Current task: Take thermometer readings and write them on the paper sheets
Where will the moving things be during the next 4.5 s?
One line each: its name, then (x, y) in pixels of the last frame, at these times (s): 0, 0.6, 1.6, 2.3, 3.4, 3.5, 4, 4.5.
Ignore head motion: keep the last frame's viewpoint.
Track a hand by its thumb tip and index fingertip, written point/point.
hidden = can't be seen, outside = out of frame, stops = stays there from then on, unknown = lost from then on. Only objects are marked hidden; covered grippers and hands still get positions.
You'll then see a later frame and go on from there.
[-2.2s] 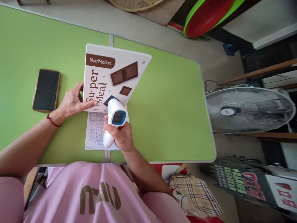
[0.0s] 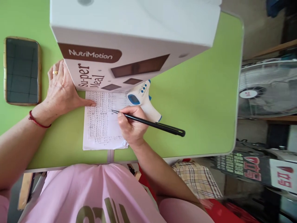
left hand: (95, 106)/(84, 63) (94, 105)/(83, 59) (93, 104)/(83, 57) (94, 105)/(83, 57) (91, 104)/(84, 60) (91, 103)/(83, 60) stops

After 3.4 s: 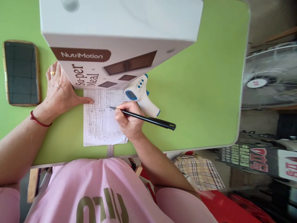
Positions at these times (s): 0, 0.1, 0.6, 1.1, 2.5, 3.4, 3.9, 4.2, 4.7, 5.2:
white NutriMotion Super Meal box: (117, 42) (117, 42) (117, 42) (117, 42) (114, 36) (104, 54) (105, 51) (108, 51) (111, 50) (111, 49)
white and blue infrared thermometer: (141, 94) (141, 94) (141, 94) (141, 94) (141, 94) (119, 122) (114, 114) (116, 113) (116, 119) (126, 126)
black pen: (142, 118) (141, 118) (146, 116) (144, 117) (123, 121) hidden hidden hidden hidden hidden
left hand: (90, 102)/(81, 59) (90, 101)/(80, 59) (93, 106)/(79, 60) (94, 107)/(79, 61) (95, 89)/(83, 69) (91, 95)/(80, 75) (94, 108)/(85, 73) (93, 106)/(87, 73) (94, 104)/(84, 64) (89, 100)/(82, 70)
right hand: (116, 110)/(117, 112) (116, 109)/(117, 112) (119, 108)/(120, 112) (118, 108)/(119, 113) (123, 109)/(111, 107) (107, 138)/(106, 125) (103, 129)/(103, 125) (104, 128)/(106, 126) (106, 132)/(106, 124) (117, 140)/(113, 124)

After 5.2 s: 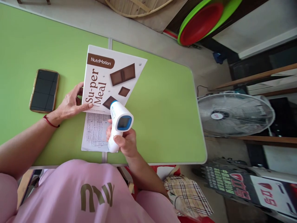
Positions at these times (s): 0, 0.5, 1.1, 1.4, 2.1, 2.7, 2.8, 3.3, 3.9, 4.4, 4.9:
white NutriMotion Super Meal box: (112, 78) (110, 70) (114, 69) (117, 73) stops
white and blue infrared thermometer: (119, 122) (126, 111) (127, 108) stops
black pen: hidden (114, 131) (116, 128) (127, 130) (132, 130) (128, 129) (128, 129) (131, 129) (130, 129) (131, 129) (134, 129)
left hand: (94, 107)/(91, 88) (93, 104)/(89, 80) (94, 106)/(88, 84) (92, 115)/(86, 81) (93, 114)/(87, 80) (93, 114)/(85, 79) (93, 114)/(86, 80) (95, 113)/(85, 76) stops
right hand: (113, 137)/(110, 128) (121, 120)/(128, 113) (116, 124)/(113, 118) (123, 125)/(123, 114) (112, 120)/(110, 120) (109, 120)/(109, 121) (109, 120)/(109, 121) (110, 119)/(110, 121) (110, 120)/(110, 121) (110, 119)/(110, 121) (113, 119)/(113, 121)

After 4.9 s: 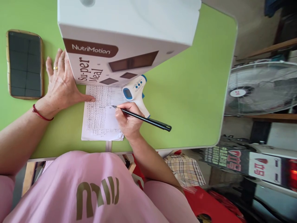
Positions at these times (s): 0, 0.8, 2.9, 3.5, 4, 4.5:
white NutriMotion Super Meal box: (123, 40) (123, 40) (123, 40) (123, 40) (115, 32) (113, 47)
white and blue infrared thermometer: (136, 93) (136, 93) (136, 93) (136, 93) (134, 93) (127, 116)
black pen: (142, 118) (140, 118) (124, 117) stops
left hand: (94, 99)/(75, 47) (94, 99)/(76, 46) (98, 99)/(76, 55) (96, 88)/(79, 58) (96, 83)/(82, 56) (98, 84)/(91, 69)

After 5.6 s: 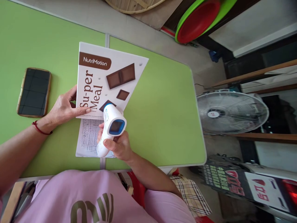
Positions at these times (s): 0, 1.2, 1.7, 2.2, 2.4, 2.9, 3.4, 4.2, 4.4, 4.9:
white NutriMotion Super Meal box: (107, 78) (105, 70) (112, 71) (118, 76) stops
white and blue infrared thermometer: (112, 126) (134, 112) (131, 113) stops
black pen: (117, 132) (117, 132) (117, 132) (121, 139) (135, 137) (129, 134) stops
left hand: (93, 112)/(89, 96) (90, 105)/(84, 90) (91, 103)/(86, 88) (94, 119)/(85, 90) (93, 120)/(87, 86) (93, 121)/(86, 86) (94, 120)/(87, 87) (93, 120)/(88, 88) (93, 121)/(87, 87) (94, 121)/(86, 88)
right hand: (102, 142)/(102, 136) (128, 120)/(134, 120) (119, 119)/(125, 118) (122, 137)/(120, 122) (113, 132)/(110, 124) (109, 125)/(109, 125) stops

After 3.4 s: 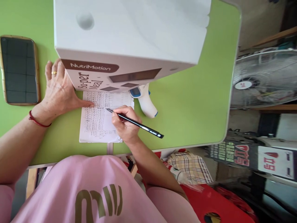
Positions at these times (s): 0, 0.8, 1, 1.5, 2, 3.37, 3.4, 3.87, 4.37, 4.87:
white NutriMotion Super Meal box: (127, 43) (127, 43) (127, 43) (127, 43) (127, 43) (127, 43) (127, 43) (127, 43) (121, 42) (108, 51)
white and blue infrared thermometer: (144, 98) (144, 98) (144, 98) (144, 98) (144, 98) (144, 98) (144, 98) (144, 98) (140, 92) (143, 123)
black pen: (135, 123) (136, 123) (137, 123) (137, 123) (142, 123) (138, 122) (138, 122) (142, 127) (113, 127) (113, 127)
left hand: (97, 108)/(85, 67) (96, 108)/(86, 67) (96, 109)/(85, 66) (97, 109)/(83, 68) (96, 109)/(84, 72) (96, 108)/(84, 74) (96, 108)/(84, 74) (97, 100)/(82, 76) (93, 94)/(80, 66) (92, 92)/(83, 74)
right hand: (114, 113)/(113, 114) (115, 113)/(114, 114) (115, 114)/(115, 114) (116, 113)/(116, 114) (120, 113)/(120, 114) (117, 113)/(117, 113) (117, 113)/(117, 113) (122, 113)/(120, 110) (131, 105)/(137, 92) (126, 136)/(123, 116)

